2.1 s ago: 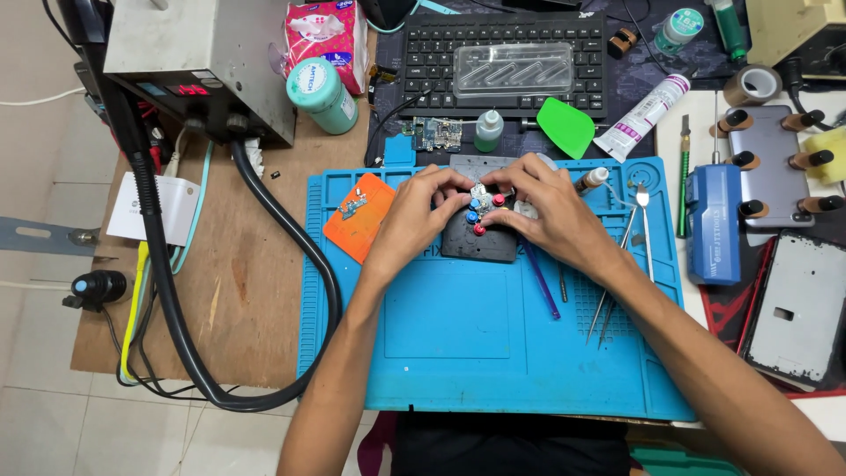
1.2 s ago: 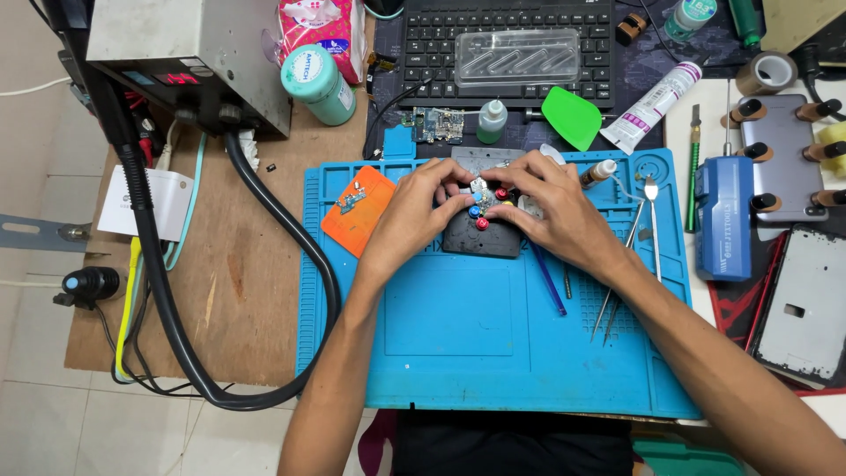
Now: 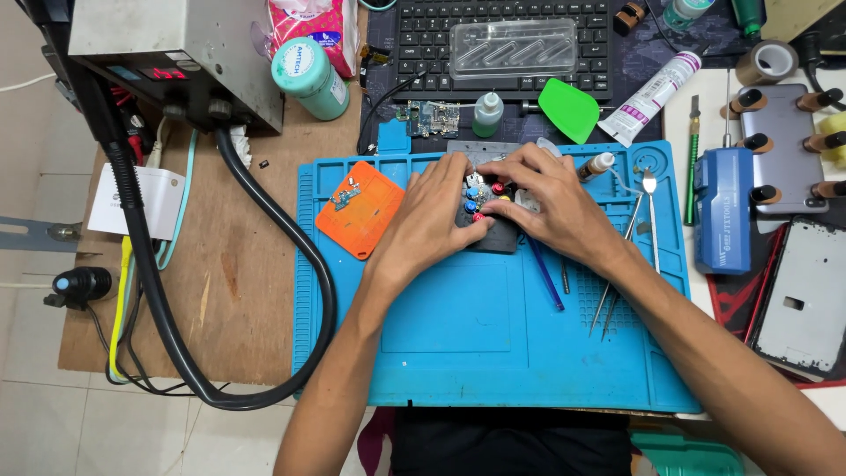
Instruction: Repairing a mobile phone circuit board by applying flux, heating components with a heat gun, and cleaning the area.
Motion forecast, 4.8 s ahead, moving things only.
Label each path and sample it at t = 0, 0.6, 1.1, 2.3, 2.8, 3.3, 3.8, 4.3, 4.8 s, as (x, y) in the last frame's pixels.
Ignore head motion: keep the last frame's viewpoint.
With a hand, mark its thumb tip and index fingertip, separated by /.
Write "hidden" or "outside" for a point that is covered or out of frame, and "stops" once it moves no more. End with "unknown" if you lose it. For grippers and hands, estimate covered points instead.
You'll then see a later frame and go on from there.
red magnetic holder pin: (478, 217) (470, 217) (470, 217) (459, 209) (454, 187) (463, 181) stops
left hand: (487, 225)/(476, 175) (454, 211)/(472, 175) (466, 194)/(475, 174) (458, 217)/(473, 182) (455, 188)/(463, 172) (460, 181)/(460, 179) (462, 180)/(462, 178) (462, 197)/(463, 180) (466, 204)/(466, 178)

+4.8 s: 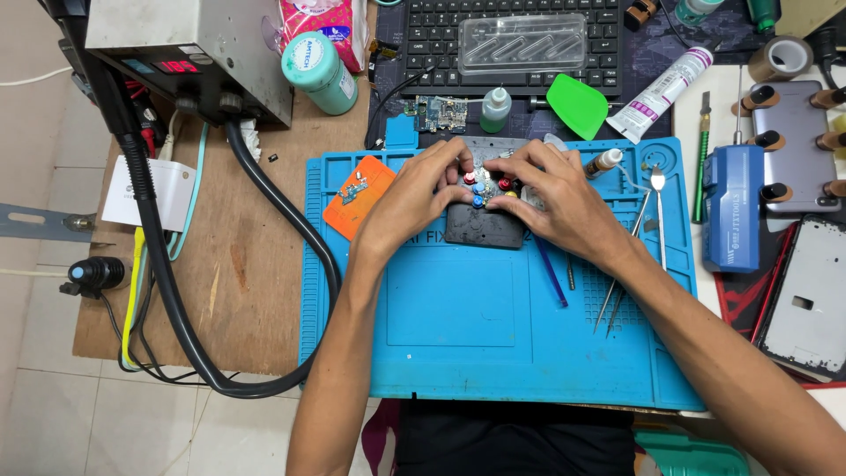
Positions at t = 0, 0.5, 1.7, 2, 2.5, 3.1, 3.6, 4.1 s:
yellow magnetic holder pin: (510, 194) (510, 194) (510, 194) (510, 195) (510, 195) (511, 196) (507, 189) (502, 168)
left hand: (473, 199)/(473, 173) (478, 211)/(481, 171) (479, 211)/(483, 171) (480, 211)/(483, 172) (481, 211)/(483, 172) stops
right hand: (491, 200)/(490, 163) (491, 206)/(491, 164) (501, 214)/(502, 186) (504, 197)/(504, 189) (507, 197)/(504, 193) (517, 202)/(518, 192) (512, 192)/(515, 185) (506, 169)/(515, 168)

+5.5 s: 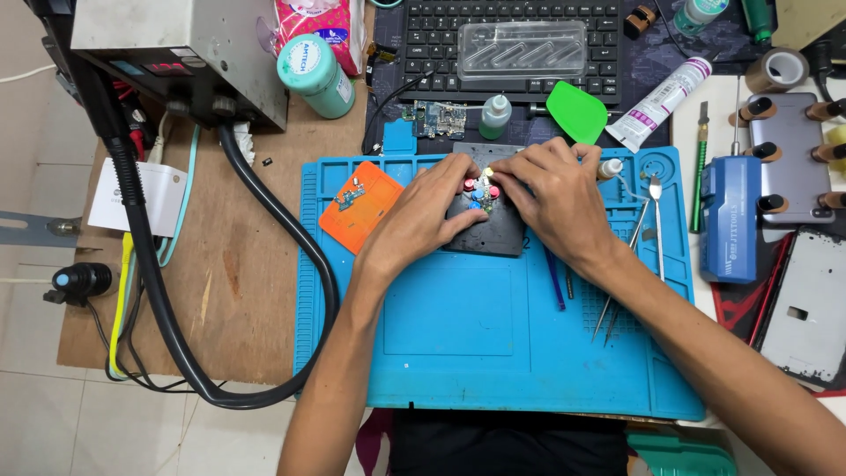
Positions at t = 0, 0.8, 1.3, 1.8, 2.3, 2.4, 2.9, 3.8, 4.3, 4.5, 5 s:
left hand: (482, 220)/(481, 178) (483, 218)/(483, 176) (484, 219)/(484, 175) (463, 193)/(470, 179) (467, 196)/(467, 175) (465, 196)/(467, 174) (471, 196)/(469, 179) (470, 212)/(465, 183) stops
right hand: (495, 171)/(494, 169) (496, 168)/(495, 169) (495, 170)/(493, 171) (503, 189)/(502, 174) stops

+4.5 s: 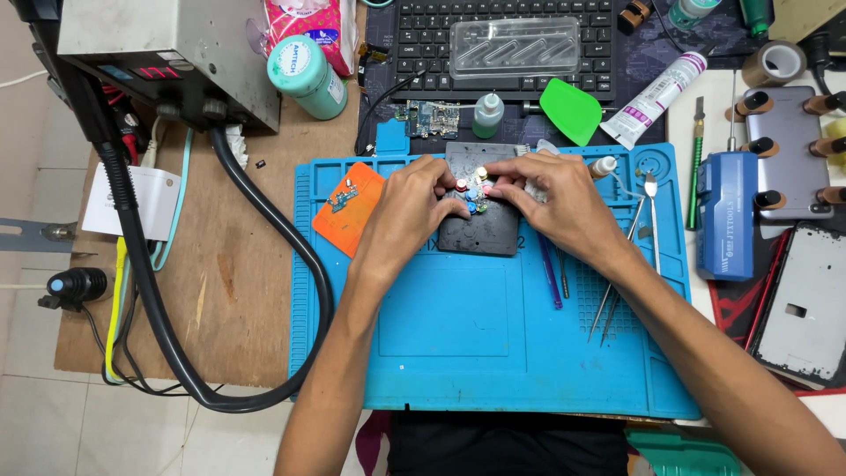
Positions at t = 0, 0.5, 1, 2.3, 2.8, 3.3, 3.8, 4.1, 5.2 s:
left hand: (465, 210)/(454, 188) (464, 207)/(457, 190) (466, 206)/(463, 183) (459, 208)/(462, 177) (459, 204)/(463, 171) (460, 206)/(462, 171) (465, 200)/(466, 170) (466, 201)/(467, 174) (462, 190)/(472, 170)

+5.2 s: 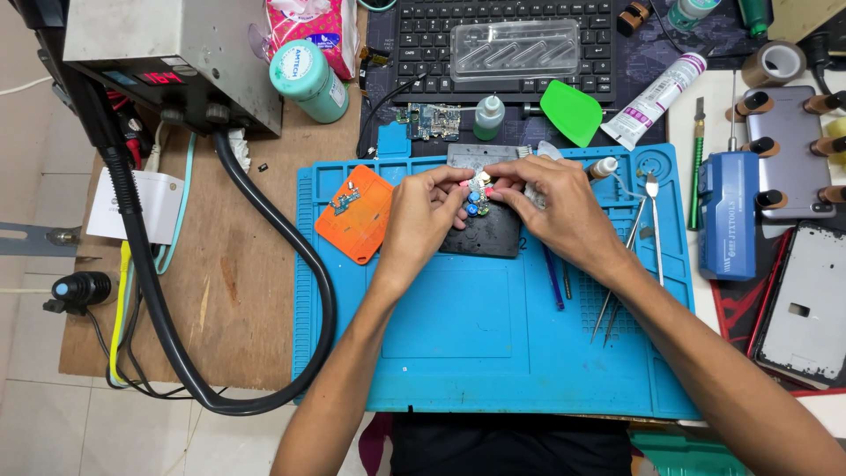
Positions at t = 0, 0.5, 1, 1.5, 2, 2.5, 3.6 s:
right hand: (492, 190)/(483, 171) (495, 192)/(488, 181) (495, 191)/(487, 181) (494, 191)/(484, 178) (497, 192)/(484, 162) (495, 193)/(484, 169) (503, 196)/(483, 189)

